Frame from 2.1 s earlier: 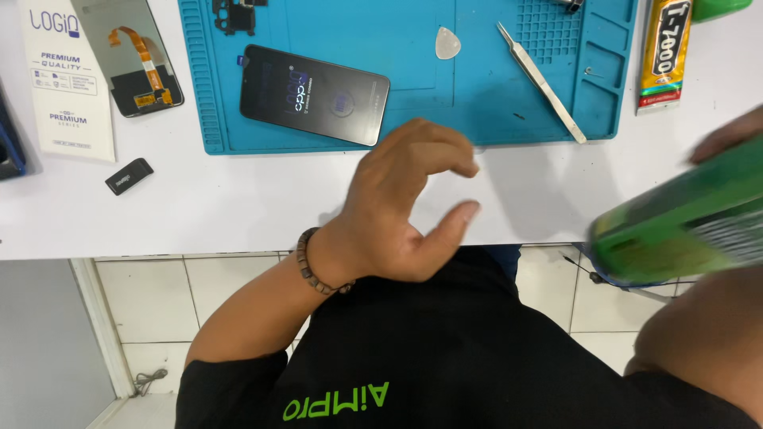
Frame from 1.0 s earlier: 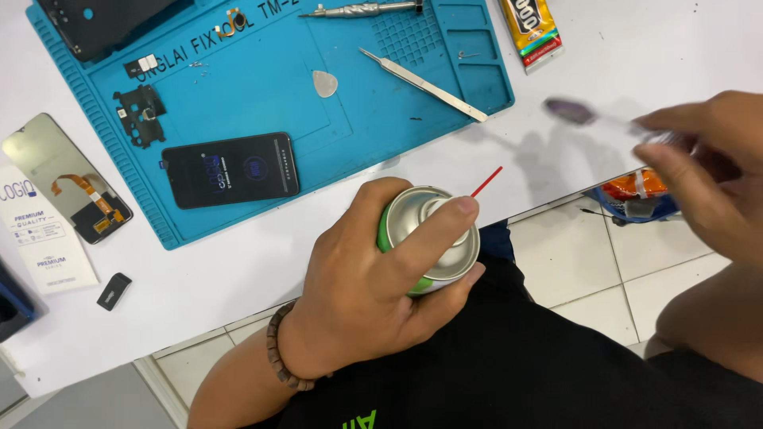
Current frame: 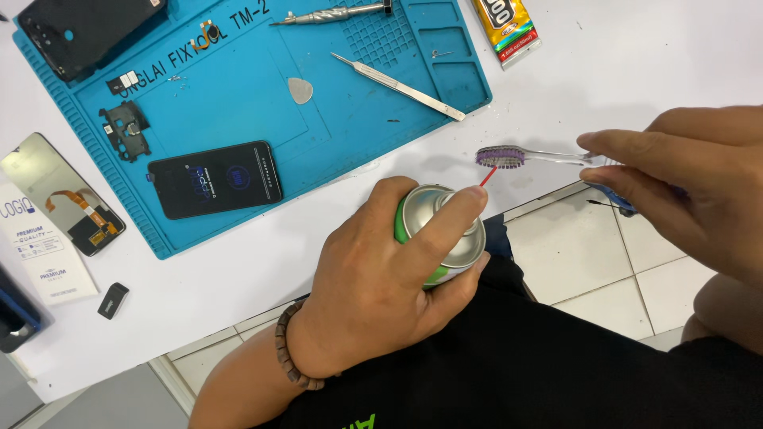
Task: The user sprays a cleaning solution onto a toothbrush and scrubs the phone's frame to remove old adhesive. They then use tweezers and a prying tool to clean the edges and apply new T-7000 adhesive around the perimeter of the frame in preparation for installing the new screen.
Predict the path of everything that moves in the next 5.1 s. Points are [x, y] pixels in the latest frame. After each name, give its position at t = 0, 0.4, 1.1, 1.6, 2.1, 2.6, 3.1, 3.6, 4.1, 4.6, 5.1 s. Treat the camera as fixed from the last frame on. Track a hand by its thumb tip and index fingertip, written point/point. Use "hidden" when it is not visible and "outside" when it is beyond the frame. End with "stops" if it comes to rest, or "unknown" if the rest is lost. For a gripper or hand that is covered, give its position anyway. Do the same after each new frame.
green spray can with red straw: [440, 232] [563, 173] hidden hidden [619, 16] stops
clear toothbrush with purple bristles: [587, 160] [668, 142] [592, 165] [529, 145] [465, 137] [437, 140] [433, 143] [433, 154] [415, 150] [438, 154] [428, 148]
left hand: [484, 254]/[475, 196] [522, 239]/[481, 134] [415, 88]/[403, 70] [478, 77]/[482, 78] [389, 166]/[368, 141] [397, 166]/[371, 132] [388, 154]/[370, 142] [376, 152]/[371, 144] [389, 154]/[372, 132] [382, 153]/[371, 133] [384, 151]/[368, 140]
right hand: [588, 175]/[582, 139] [646, 144]/[636, 142] [615, 165]/[590, 156] [559, 141]/[537, 128] [499, 139]/[475, 122] [481, 136]/[455, 128] [474, 144]/[451, 130] [472, 158]/[457, 143] [452, 153]/[437, 138] [476, 154]/[461, 144] [466, 153]/[451, 138]

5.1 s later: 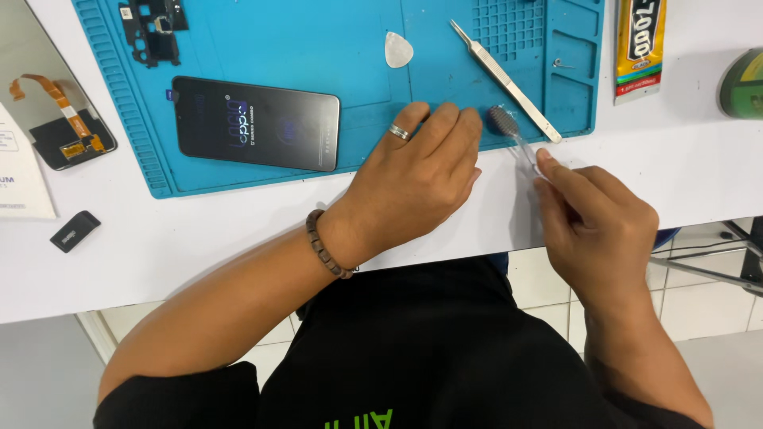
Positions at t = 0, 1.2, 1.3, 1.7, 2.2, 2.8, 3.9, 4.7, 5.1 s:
clear toothbrush with purple bristles: [538, 167] [547, 151] [545, 143] [538, 157] [539, 148] [542, 146] [549, 146] [529, 164] [530, 172]
left hand: [479, 152]/[467, 135] [479, 199]/[478, 121] [480, 199]/[476, 121] [478, 200]/[471, 126] [480, 199]/[468, 134] [478, 197]/[464, 131] [480, 197]/[468, 133] [477, 196]/[466, 139] [478, 196]/[467, 140]
right hand: [549, 177]/[543, 157] [557, 157]/[547, 138] [560, 150]/[547, 132] [558, 163]/[540, 148] [554, 156]/[542, 138] [557, 152]/[545, 135] [562, 152]/[554, 137] [550, 171]/[531, 158] [546, 177]/[529, 160]

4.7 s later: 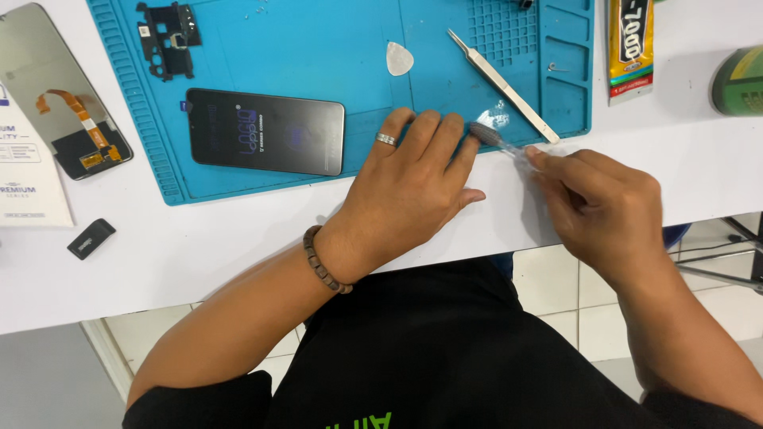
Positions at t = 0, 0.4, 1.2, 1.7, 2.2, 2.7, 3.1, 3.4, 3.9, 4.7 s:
clear toothbrush with purple bristles: [531, 163] [531, 171] [573, 157] [570, 159] [530, 168] [532, 155] [513, 173] [531, 148] [512, 164] [598, 109]
left hand: [481, 195]/[468, 139] [482, 195]/[469, 140] [453, 130]/[455, 135] [454, 131]/[452, 127] [440, 137]/[451, 136] [436, 134]/[438, 143] [428, 137]/[439, 142] [427, 138]/[440, 141] [425, 138]/[435, 152] [434, 137]/[437, 142]
right hand: [550, 169]/[532, 156] [547, 175]/[530, 158] [574, 164]/[580, 146] [572, 163]/[573, 146] [547, 171]/[530, 158] [547, 166]/[534, 151] [539, 168]/[523, 155] [539, 157]/[531, 147] [530, 171]/[514, 156] [594, 112]/[598, 95]

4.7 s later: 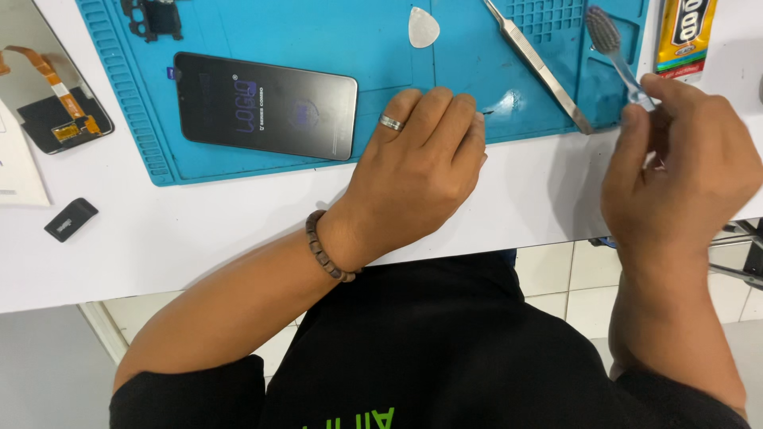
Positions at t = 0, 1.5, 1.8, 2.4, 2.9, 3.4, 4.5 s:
clear toothbrush with purple bristles: [643, 99] hidden [620, 65] stops
pale guitar-pick prying tool: [423, 27] hidden [501, 117] [492, 107] [490, 108] [493, 104] [484, 110]
left hand: [462, 126]/[463, 130] [457, 120]/[461, 127] [456, 117]/[453, 144] [473, 106]/[456, 133] [472, 109]/[455, 139] [479, 138]/[452, 135] [466, 125]/[452, 129]

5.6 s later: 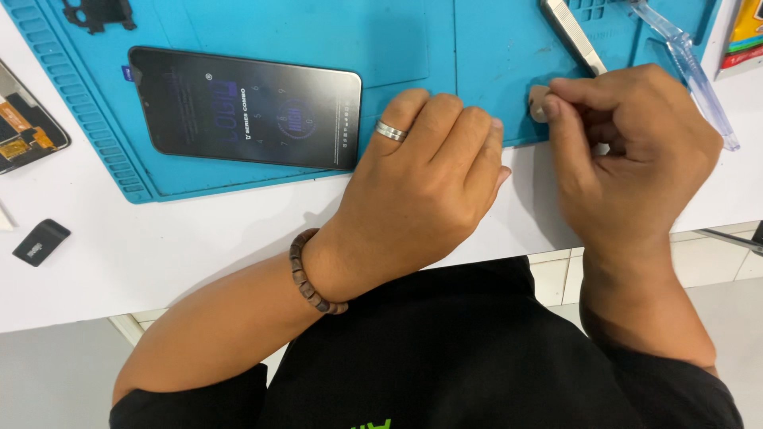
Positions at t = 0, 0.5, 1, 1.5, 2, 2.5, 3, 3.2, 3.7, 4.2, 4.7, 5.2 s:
pale guitar-pick prying tool: [539, 102] [562, 108] [542, 116] [537, 113] [525, 114] [559, 109] [592, 84] [583, 87] [591, 84] stops
tiny black strip-shaped phone part: hidden hidden [526, 106] [525, 106] [542, 120] [559, 134] [576, 149] [576, 149] [566, 148] hidden hidden hidden
left hand: [505, 142]/[476, 145] [505, 113]/[525, 100] [504, 115]/[506, 114] [501, 115]/[508, 117] [503, 113]/[502, 117] [499, 94]/[518, 103] [520, 121]/[534, 140] [527, 122]/[527, 142] [525, 128]/[514, 158] [506, 144]/[498, 173] [495, 219]/[469, 239] [233, 285]/[243, 257]
right hand: [556, 86]/[552, 100] [588, 92]/[586, 99] [567, 98]/[564, 109] [557, 93]/[554, 110] [547, 88]/[542, 107] [587, 92]/[580, 101] [635, 81]/[626, 72] [618, 76]/[613, 74] [574, 164]/[567, 144] [592, 167]/[605, 181] [586, 128]/[579, 141] [561, 30]/[547, 25]

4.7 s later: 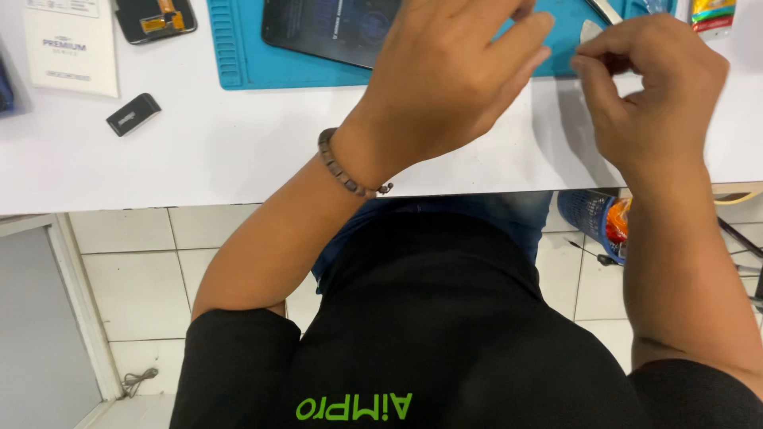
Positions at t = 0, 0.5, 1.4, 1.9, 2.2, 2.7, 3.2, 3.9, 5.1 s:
black smartphone with printed screen film: [328, 26] [328, 26] [338, 16] outside outside outside outside outside outside
left hand: [531, 34]/[513, 40] [319, 89]/[328, 77] [301, 136]/[306, 131] [232, 59]/[220, 25] outside outside outside outside outside
right hand: [588, 56]/[584, 62] outside [368, 81]/outside [366, 67]/outside [435, 12]/outside outside outside outside outside

